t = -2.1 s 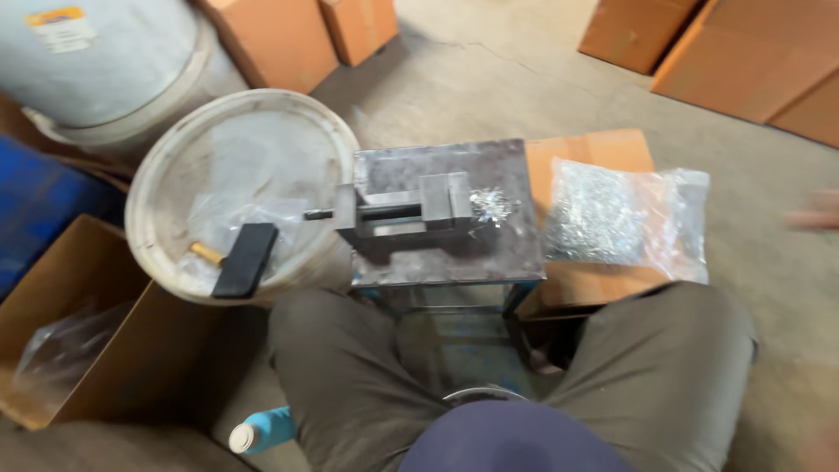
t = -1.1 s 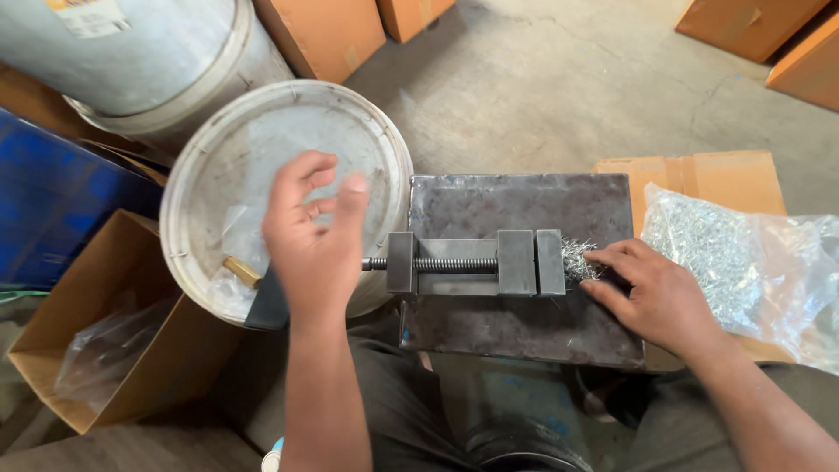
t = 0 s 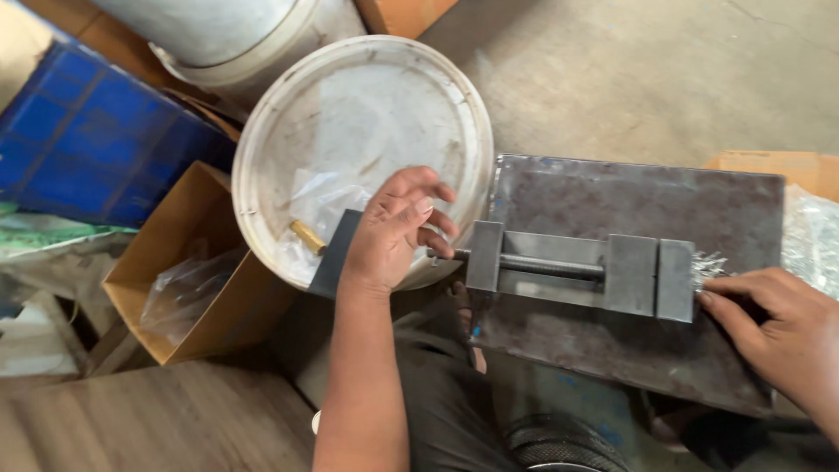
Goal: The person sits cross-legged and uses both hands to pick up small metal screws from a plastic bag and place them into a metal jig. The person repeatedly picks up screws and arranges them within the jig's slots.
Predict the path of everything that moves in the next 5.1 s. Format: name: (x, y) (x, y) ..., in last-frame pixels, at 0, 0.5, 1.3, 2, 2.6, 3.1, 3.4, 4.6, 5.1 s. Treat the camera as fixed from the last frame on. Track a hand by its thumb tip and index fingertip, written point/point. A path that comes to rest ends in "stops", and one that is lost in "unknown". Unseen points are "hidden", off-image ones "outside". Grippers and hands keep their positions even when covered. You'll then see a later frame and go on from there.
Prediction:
steel vise jig with threaded spindle: (574, 270) (594, 270) (554, 268) (555, 269) (561, 262) (557, 260) (563, 260) (583, 261) (583, 261)
small silver screw: hidden hidden hidden hidden hidden hidden hidden (733, 278) (770, 300)
left hand: (424, 207)/(429, 180) (449, 260)/(451, 246) (437, 226)/(445, 249) (421, 220)/(427, 231) (437, 243)/(436, 212) (437, 230)/(438, 226) (439, 238)/(446, 224) (657, 257)/(646, 226) (738, 300)/(753, 287)
right hand: (710, 298)/(718, 289) (728, 293)/(721, 280) (711, 304)/(710, 286) (704, 303)/(705, 285) (700, 303)/(704, 283) (697, 298)/(700, 279) (702, 300)/(705, 280) (732, 291)/(739, 269) (757, 313)/(799, 279)

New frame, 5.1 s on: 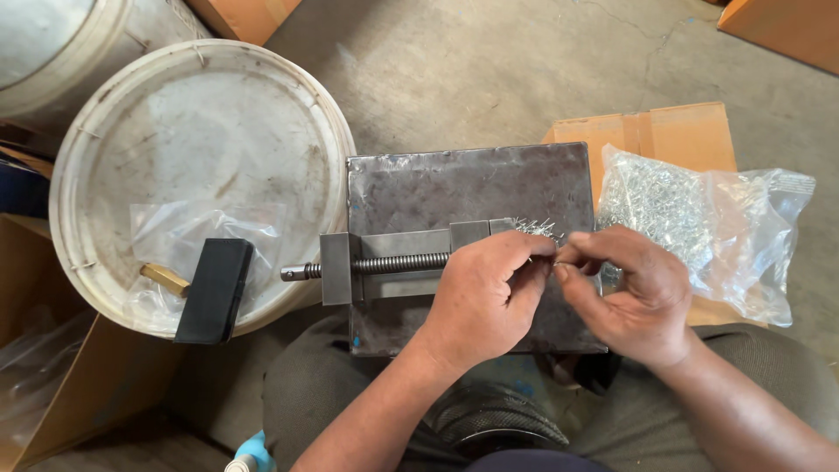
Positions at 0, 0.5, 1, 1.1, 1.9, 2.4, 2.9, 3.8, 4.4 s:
small silver screw: (556, 260) (542, 252) (542, 239) (542, 241) (504, 214) (494, 222) (501, 245) stops
small silver screw: hidden hidden hidden hidden (528, 272) (528, 272) (528, 272) (530, 284) (531, 292)
left hand: (542, 264)/(547, 250) (537, 260)/(541, 232) (529, 236)/(522, 218) (533, 241)/(529, 223) (449, 195)/(433, 153) (459, 210)/(438, 161) (503, 275)/(477, 193) (519, 303)/(485, 219) (496, 307)/(485, 227)
right hand: (565, 268)/(581, 235) (552, 254)/(570, 237) (556, 255)/(557, 233) (553, 255)/(558, 236) (527, 225)/(524, 211) (515, 233)/(511, 221) (583, 242)/(580, 224) (547, 284)/(544, 266) (541, 308)/(539, 295)

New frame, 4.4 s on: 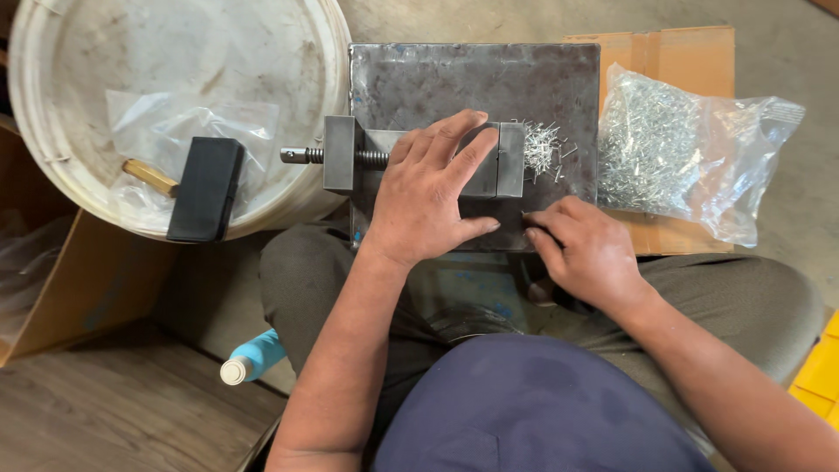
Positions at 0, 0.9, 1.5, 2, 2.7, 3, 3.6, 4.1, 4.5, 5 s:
small silver screw: (524, 216) (537, 228) (529, 244) (517, 142) (513, 149) stops
small silver screw: hidden hidden hidden hidden hidden hidden (575, 179) (570, 182) (581, 182) (555, 208)
left hand: (491, 227)/(492, 133) (540, 237)/(545, 234) (526, 251)/(508, 251) (459, 149)/(445, 132) (468, 156)/(464, 134) (465, 155)/(467, 138) (471, 156)/(472, 140) (479, 157)/(476, 137) (502, 174)/(488, 149) (550, 222)/(547, 190)
right hand: (534, 232)/(534, 218) (542, 227)/(542, 220) (541, 239)/(541, 232) (527, 145)/(536, 140) (546, 151)/(540, 130) (577, 180)/(577, 167) (583, 185)/(586, 169) (576, 188)/(577, 180) (598, 186)/(591, 187) (576, 204)/(560, 211)

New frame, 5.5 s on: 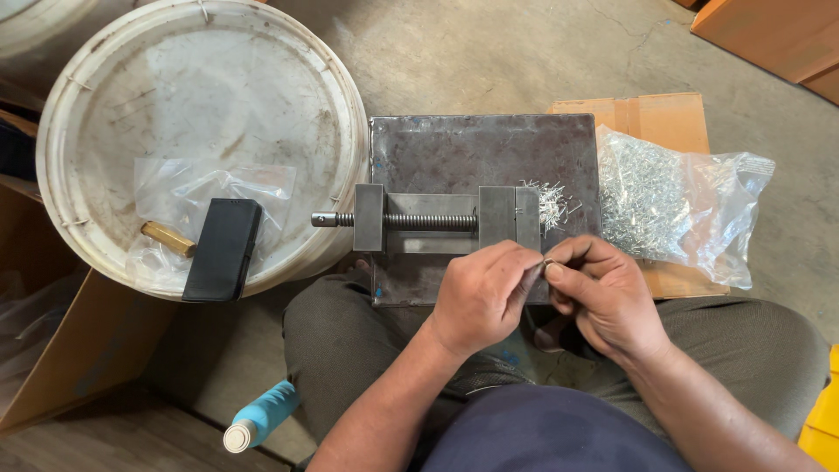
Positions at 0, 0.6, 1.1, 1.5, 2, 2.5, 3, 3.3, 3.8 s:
small silver screw: (544, 264) (554, 232) (518, 204) (516, 205) hidden hidden hidden hidden hidden
small silver screw: hidden hidden (497, 226) (499, 226) (510, 236) (520, 200) (511, 208) hidden hidden
left hand: (538, 266)/(539, 259) (523, 255)/(520, 248) (499, 230)/(496, 226) (500, 229)/(497, 226) (503, 241)/(501, 230) (492, 222)/(479, 207) (487, 224)/(476, 209) (452, 216)/(451, 203) (411, 171)/(468, 146)
right hand: (557, 270)/(554, 258) (566, 234)/(565, 228) (529, 206)/(532, 197) (536, 205)/(532, 190) (519, 239)/(521, 230) (534, 201)/(540, 194) (549, 185)/(544, 169) (547, 226)/(542, 196) (555, 218)/(555, 210)

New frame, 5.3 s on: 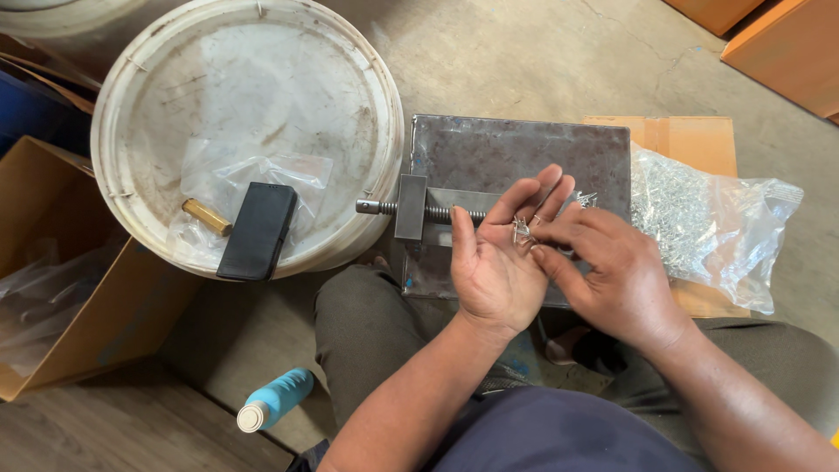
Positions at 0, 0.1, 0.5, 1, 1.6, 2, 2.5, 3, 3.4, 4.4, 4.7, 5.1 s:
small handful of silver screws: (522, 231) (520, 230) (520, 236) (512, 229) (513, 230) (515, 230) (506, 225) (501, 222) (505, 221) hidden hidden (537, 277)
small silver screw: hidden hidden hidden hidden (523, 250) (521, 251) (561, 225) (567, 211) (565, 213) hidden hidden hidden
left hand: (451, 205)/(531, 182) (450, 204)/(529, 182) (454, 205)/(539, 186) (440, 202)/(517, 181) (435, 217)/(517, 180) (438, 222)/(518, 178) (434, 215)/(506, 179) (432, 210)/(503, 177) (437, 211)/(507, 176) (451, 225)/(522, 190) (467, 229)/(531, 200) (496, 259)/(541, 246)
right hand: (541, 252)/(542, 230) (542, 250)/(542, 228) (528, 236)/(524, 213) (537, 227)/(534, 212) (530, 267)/(535, 250) (520, 269)/(532, 250) (573, 231)/(578, 222) (578, 214)/(587, 208) (572, 217)/(587, 206) (518, 251)/(518, 235) (527, 256)/(526, 242) (553, 277)/(555, 261)

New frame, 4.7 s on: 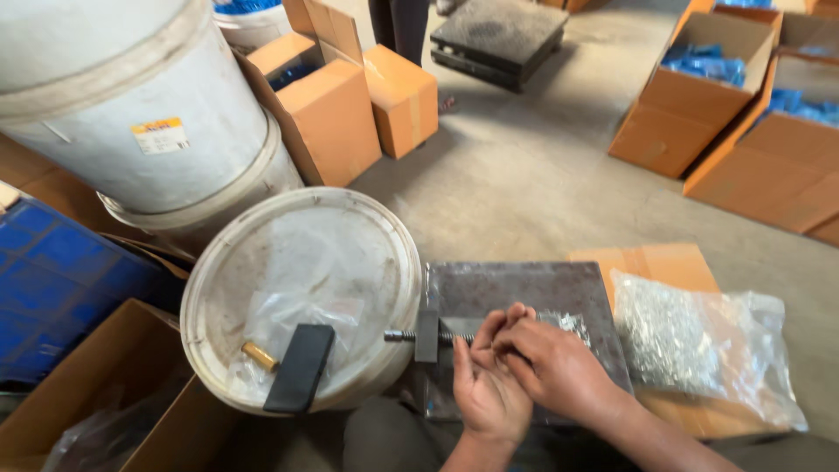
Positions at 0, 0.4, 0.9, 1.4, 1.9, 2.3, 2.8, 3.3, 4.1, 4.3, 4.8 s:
small handful of silver screws: hidden (516, 374) (549, 379) (547, 386) (549, 387) (540, 378) (528, 368) (516, 357) (514, 366) (514, 368) (513, 373)
small silver screw: hidden hidden (552, 363) (553, 371) (554, 376) (551, 380) (546, 369) (525, 302) (522, 305) (522, 305) hidden
small silver screw: hidden hidden hidden hidden hidden hidden hidden hidden (527, 355) (531, 362) (527, 302)
left hand: (451, 334)/(498, 308) (480, 360)/(516, 346) (536, 367)/(548, 375) (544, 373)/(551, 385) (542, 371)/(549, 384) (541, 373)/(546, 385) (540, 370)/(539, 375) (510, 349)/(519, 359) (515, 351)/(524, 363) (519, 354)/(527, 367) (480, 346)/(524, 352)
right hand: (503, 355)/(500, 343) (527, 373)/(525, 359) (565, 357)/(568, 346) (565, 370)/(561, 354) (563, 378)/(561, 367) (563, 384)/(556, 375) (561, 371)/(554, 367) (533, 304)/(533, 297) (539, 361)/(537, 343) (537, 365)/(538, 354) (536, 304)/(539, 299)

